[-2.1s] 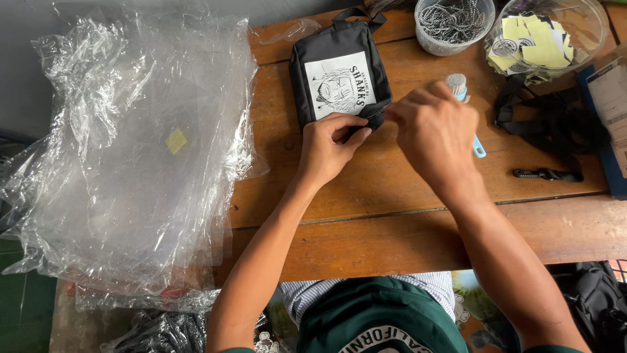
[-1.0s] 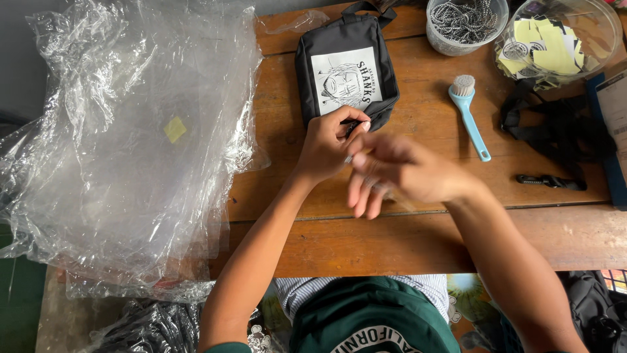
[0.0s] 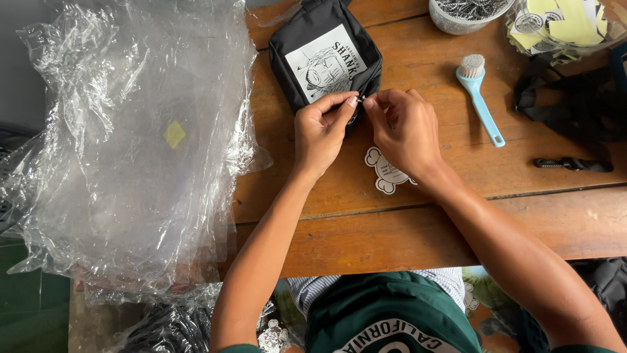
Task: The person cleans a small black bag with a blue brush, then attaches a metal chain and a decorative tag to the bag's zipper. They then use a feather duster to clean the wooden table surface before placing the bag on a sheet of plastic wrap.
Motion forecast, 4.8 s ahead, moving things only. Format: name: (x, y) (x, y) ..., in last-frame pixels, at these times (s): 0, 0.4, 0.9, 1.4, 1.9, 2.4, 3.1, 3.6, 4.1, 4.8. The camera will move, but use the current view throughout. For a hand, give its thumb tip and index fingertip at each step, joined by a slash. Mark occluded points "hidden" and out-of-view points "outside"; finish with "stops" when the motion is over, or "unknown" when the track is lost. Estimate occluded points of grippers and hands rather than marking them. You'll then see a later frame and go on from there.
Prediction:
left hand: (354, 101)/(355, 92) (357, 103)/(360, 93) (355, 104)/(360, 96) (357, 107)/(367, 96) (357, 107)/(364, 97) (359, 108)/(368, 97) (358, 108)/(369, 96) (359, 109)/(368, 102) stops
right hand: (370, 103)/(371, 106) (369, 104)/(371, 107) (367, 110)/(368, 106) (373, 109)/(371, 105) (374, 111)/(373, 110) (376, 111)/(378, 114) (379, 110)/(377, 106) (381, 112)/(380, 104) (384, 113)/(379, 105) (390, 114)/(383, 106)

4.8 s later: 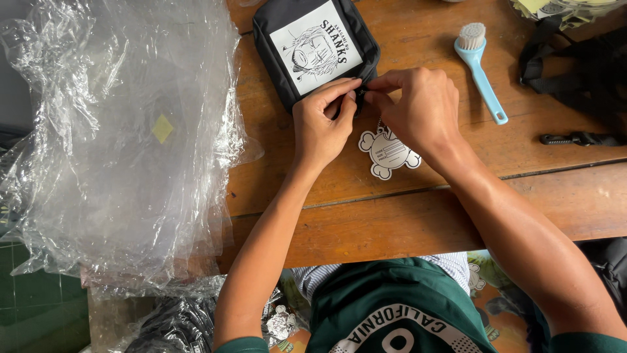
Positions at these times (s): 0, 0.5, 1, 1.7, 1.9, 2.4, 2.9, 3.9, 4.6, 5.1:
left hand: (351, 94)/(361, 80) (351, 95)/(361, 80) (351, 95)/(360, 81) (351, 96)/(361, 83) (352, 96)/(362, 83) (351, 96)/(362, 82) (351, 96)/(362, 83) (353, 95)/(366, 86) (354, 92)/(362, 89) (347, 90)/(354, 94)
right hand: (383, 94)/(375, 86) (376, 92)/(379, 93) (369, 92)/(376, 96) stops

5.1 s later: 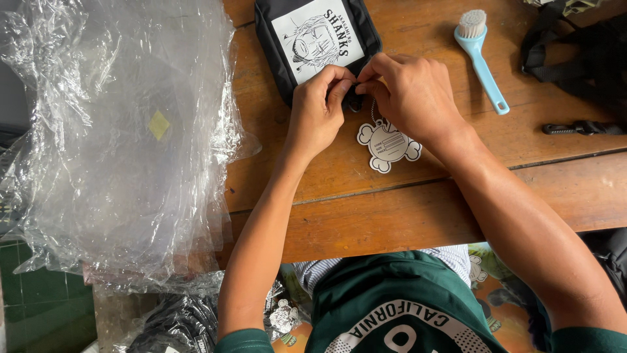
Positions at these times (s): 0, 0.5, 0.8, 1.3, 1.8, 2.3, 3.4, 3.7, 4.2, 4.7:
crossbones tag with metal chain: (388, 143) (388, 144) (389, 143) (389, 144) (390, 143) (390, 142) (376, 133) (349, 140) (330, 147) (322, 136)
left hand: (343, 82)/(351, 86) (349, 89)/(350, 88) (342, 85)/(343, 84) (357, 96)/(348, 76) (340, 96)/(351, 99) (361, 98)/(357, 108) (357, 100)/(352, 110) (343, 86)/(349, 102) (350, 114)/(331, 133) (264, 74)/(342, 113)
right hand: (368, 82)/(368, 78) (371, 83)/(371, 85) (366, 85)/(364, 80) (360, 85)/(358, 86) (356, 80)/(360, 84) (357, 82)/(364, 87) (353, 82)/(361, 88) (357, 80)/(364, 83) (357, 80)/(368, 80) (356, 85)/(366, 87)

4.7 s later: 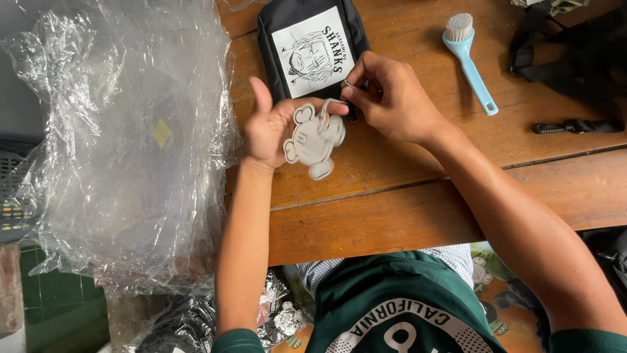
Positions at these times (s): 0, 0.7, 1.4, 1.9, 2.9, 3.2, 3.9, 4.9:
crossbones tag with metal chain: (313, 141) (309, 70) (321, 65) (318, 60) (360, 59) (366, 53) (367, 50) (354, 71)
left hand: (256, 84)/(332, 119) (252, 71)/(301, 59) (335, 94)/(338, 89) (325, 83)/(332, 78) (333, 97)/(339, 92) (337, 93)/(327, 78) (338, 94)/(331, 96) (346, 91)/(341, 89)
right hand: (346, 91)/(356, 93) (343, 98)/(351, 97) (341, 96)/(352, 98) (339, 102)/(338, 100) (348, 83)/(342, 85) (348, 79)/(345, 68) (362, 77)/(351, 81) (354, 85)/(358, 97)

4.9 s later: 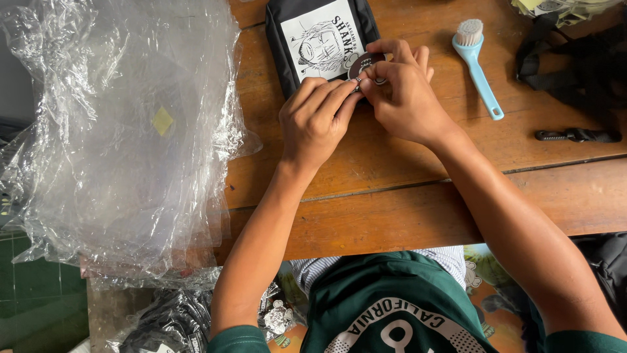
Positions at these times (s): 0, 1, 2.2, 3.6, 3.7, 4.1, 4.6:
small black Shanks bag: (323, 44) (324, 40) (313, 45) (305, 35) (289, 36) (288, 41) (288, 41)
crossbones tag with metal chain: (365, 67) (376, 59) (327, 64) (308, 54) (304, 50) (286, 33) (286, 33)
clear plastic sheet: hidden hidden hidden hidden hidden (111, 173) (142, 159)
left hand: (357, 86)/(354, 83) (353, 87)/(353, 87) (316, 83)/(310, 106) (315, 84)/(294, 65) (298, 74)/(278, 65) (189, 177)/(150, 159) (172, 189)/(155, 174)
right hand: (364, 81)/(367, 93) (374, 77)/(373, 75) (357, 74)/(353, 74) (332, 97)/(324, 71) (324, 93)/(320, 65) (262, 98)/(232, 55) (191, 120)/(181, 121)

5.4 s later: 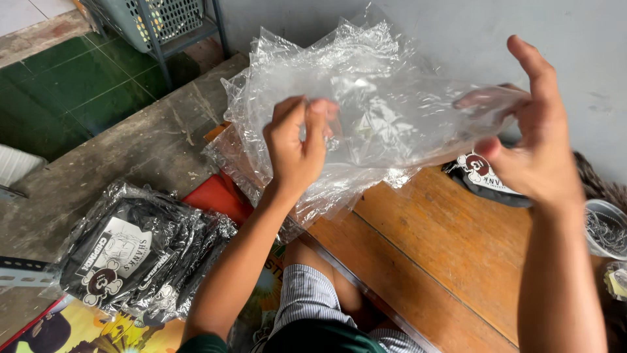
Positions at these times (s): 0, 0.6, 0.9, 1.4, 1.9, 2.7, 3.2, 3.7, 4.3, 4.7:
clear plastic sheet: (411, 123) (453, 179) (460, 210) (503, 242) (462, 266) (490, 269) (484, 265) (462, 258) (471, 259) (484, 263)
left hand: (317, 107)/(335, 113) (340, 60)/(370, 78) (361, 128)/(385, 137) (398, 186)/(415, 188) (392, 224)/(405, 216) (397, 242)/(390, 222) (391, 230)/(386, 214) (383, 227)/(377, 211) (396, 243)/(381, 212) (478, 312)/(498, 259)
right hand: (479, 141)/(499, 55) (516, 242)/(538, 246) (606, 274)/(611, 260) unknown

